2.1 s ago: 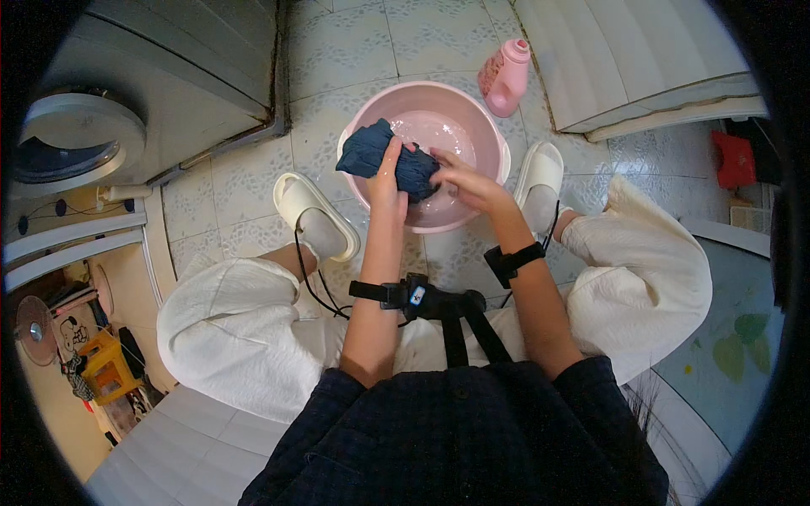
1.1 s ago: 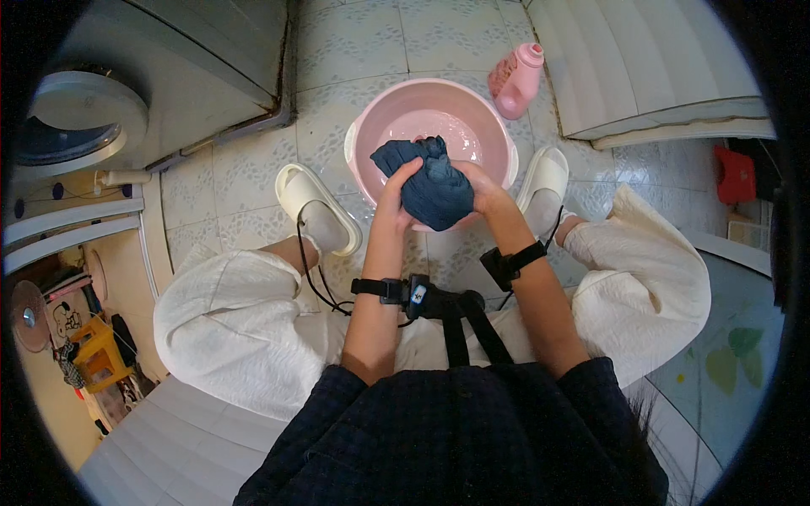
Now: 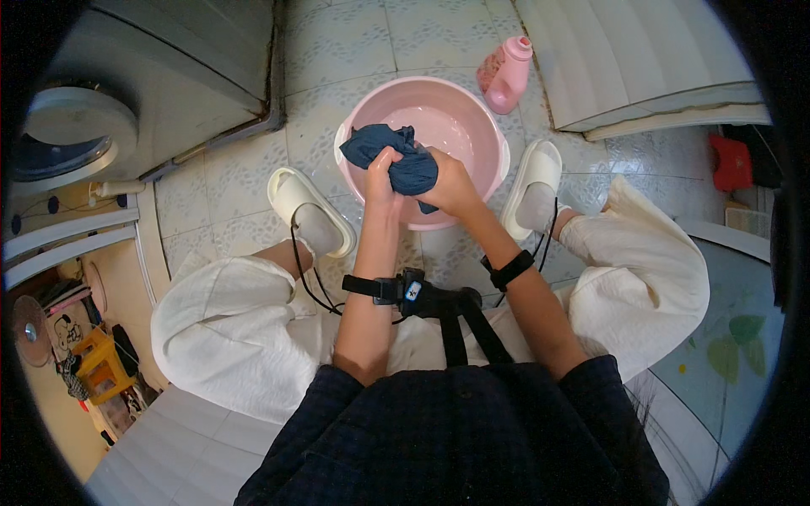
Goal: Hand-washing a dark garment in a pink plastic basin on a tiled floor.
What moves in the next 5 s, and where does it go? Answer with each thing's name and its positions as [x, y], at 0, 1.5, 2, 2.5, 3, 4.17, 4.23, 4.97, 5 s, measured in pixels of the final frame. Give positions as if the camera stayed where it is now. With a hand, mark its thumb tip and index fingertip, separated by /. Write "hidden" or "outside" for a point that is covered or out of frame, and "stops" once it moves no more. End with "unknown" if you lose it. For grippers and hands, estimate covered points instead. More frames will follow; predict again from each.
dark blue garment: [392, 157] [391, 165] [407, 164] [387, 176] [397, 169] [395, 170] [394, 172] [409, 172] [412, 172]
left hand: [402, 148]/[401, 141] [391, 145]/[390, 137] [410, 145]/[414, 136] [368, 156]/[374, 151] [378, 153]/[390, 145] [368, 128]/[372, 128] [361, 128]/[368, 136] [370, 126]/[385, 128] [374, 124]/[388, 126]
right hand: [415, 182]/[418, 148] [409, 188]/[415, 149] [422, 206]/[405, 183] [424, 196]/[417, 153] [422, 177]/[430, 130] [405, 201]/[410, 176] [405, 201]/[411, 175] [416, 184]/[417, 158] [416, 179]/[418, 157]

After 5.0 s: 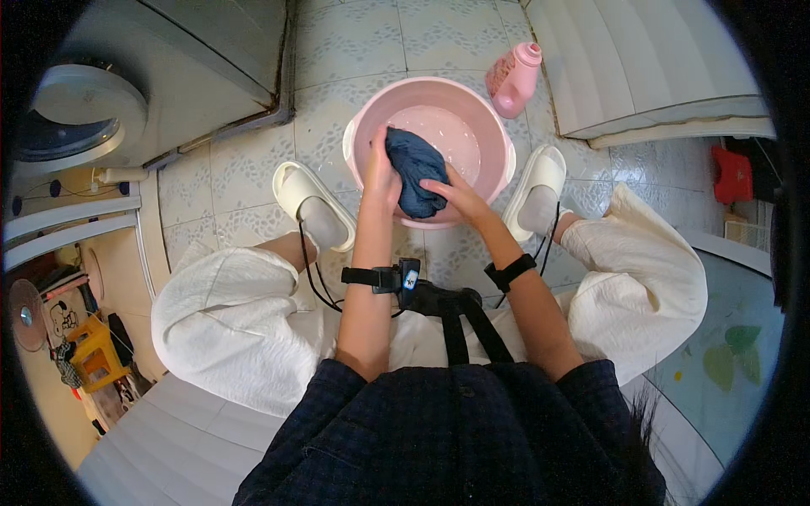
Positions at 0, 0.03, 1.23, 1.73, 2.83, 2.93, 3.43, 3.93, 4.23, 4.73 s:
dark blue garment: [416, 171] [419, 171] [431, 165] [430, 142] [420, 169] [410, 166] [415, 156] [411, 163] [421, 161] [416, 157]
left hand: [381, 123]/[395, 126] [385, 121]/[398, 124] [365, 135]/[372, 133] [402, 99]/[414, 95] [435, 149]/[453, 147] [421, 150]/[438, 144] [405, 159]/[421, 153] [417, 153]/[429, 148] [429, 154]/[446, 147] [408, 165]/[421, 161]
right hand: [423, 183]/[424, 158] [423, 178]/[425, 156] [477, 136]/[475, 144] [435, 163]/[436, 133] [417, 133]/[431, 142] [412, 131]/[427, 142] [394, 177]/[416, 184] [416, 142]/[432, 155] [432, 125]/[447, 143] [409, 170]/[425, 180]

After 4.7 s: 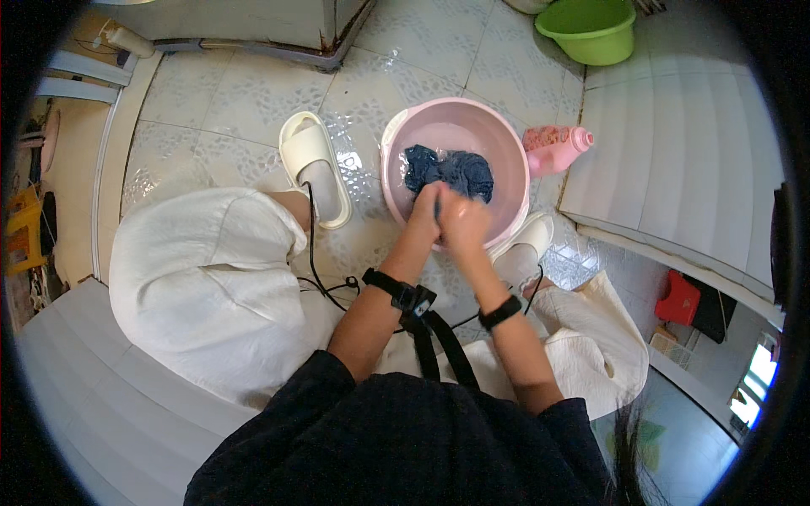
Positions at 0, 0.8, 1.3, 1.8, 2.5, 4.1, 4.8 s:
dark blue garment: [449, 175] [460, 176] [457, 182] [466, 180] [476, 181] [484, 186] [440, 165]
left hand: [436, 177]/[448, 178] [421, 175]/[433, 179] [452, 178]/[468, 182] [449, 163]/[467, 181] [471, 187]/[478, 184] [431, 149]/[428, 162] [413, 165]/[437, 179]
right hand: [442, 185]/[449, 200] [435, 187]/[439, 202] [491, 172]/[485, 186] [468, 204]/[458, 212] [503, 179]/[496, 180] [547, 183]/[538, 184] [427, 166]/[429, 177]

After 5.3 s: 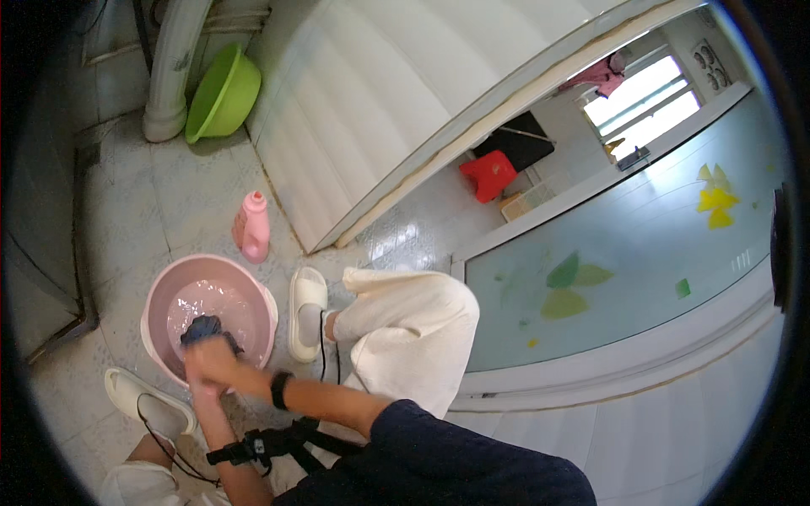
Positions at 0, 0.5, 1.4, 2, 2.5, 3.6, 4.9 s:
dark blue garment: [206, 333] [216, 341] [218, 346] [223, 314] [213, 338] [210, 335] [219, 343]
left hand: [202, 335]/[213, 329] [203, 333]/[217, 326] [209, 336]/[219, 327] [233, 334]/[193, 307] [200, 336]/[188, 321] [210, 321]/[195, 321] [186, 308]/[196, 317]
right hand: [197, 347]/[201, 346] [203, 333]/[207, 330] [207, 327]/[221, 332] [223, 279]/[216, 283] [234, 330]/[229, 290] [205, 359]/[208, 352] [222, 350]/[219, 330]

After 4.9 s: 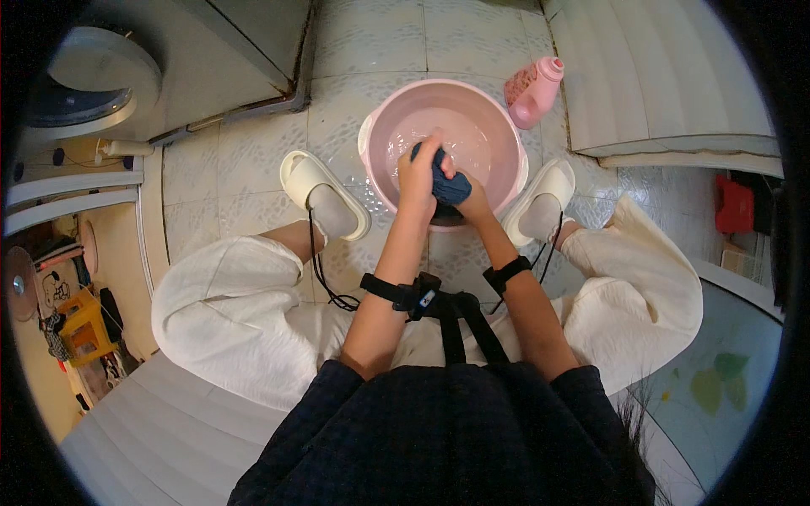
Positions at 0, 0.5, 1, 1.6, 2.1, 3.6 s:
dark blue garment: [444, 180] [475, 161] [432, 172] [419, 171] [412, 162] [458, 161]
left hand: [435, 128]/[441, 142] [411, 143]/[421, 155] [415, 140]/[433, 145] [405, 155]/[411, 150] [422, 157]/[418, 147] [477, 181]/[460, 152]
right hand: [439, 188]/[446, 168] [496, 166]/[504, 150] [446, 172]/[445, 152] [437, 200]/[445, 140] [439, 182]/[445, 147] [469, 132]/[475, 131]

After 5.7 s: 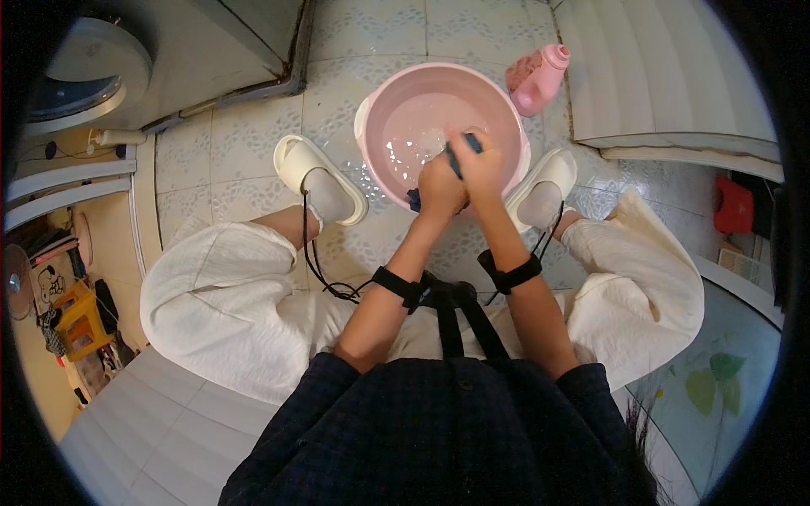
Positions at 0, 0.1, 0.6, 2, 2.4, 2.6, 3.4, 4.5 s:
dark blue garment: [456, 157] [466, 161] [435, 137] [400, 146] [405, 132] [419, 133] [388, 149] [433, 136]
left hand: [470, 165]/[460, 154] [481, 163]/[464, 149] [447, 146]/[430, 131] [392, 127]/[394, 123] [424, 130]/[415, 116] [434, 137]/[423, 119] [385, 131]/[389, 124] [449, 137]/[439, 119]
right hand: [446, 132]/[450, 135] [475, 114]/[468, 135] [486, 117]/[466, 125] [438, 149]/[456, 107] [431, 159]/[445, 115] [432, 173]/[436, 150] [411, 188]/[418, 128] [443, 189]/[433, 161]

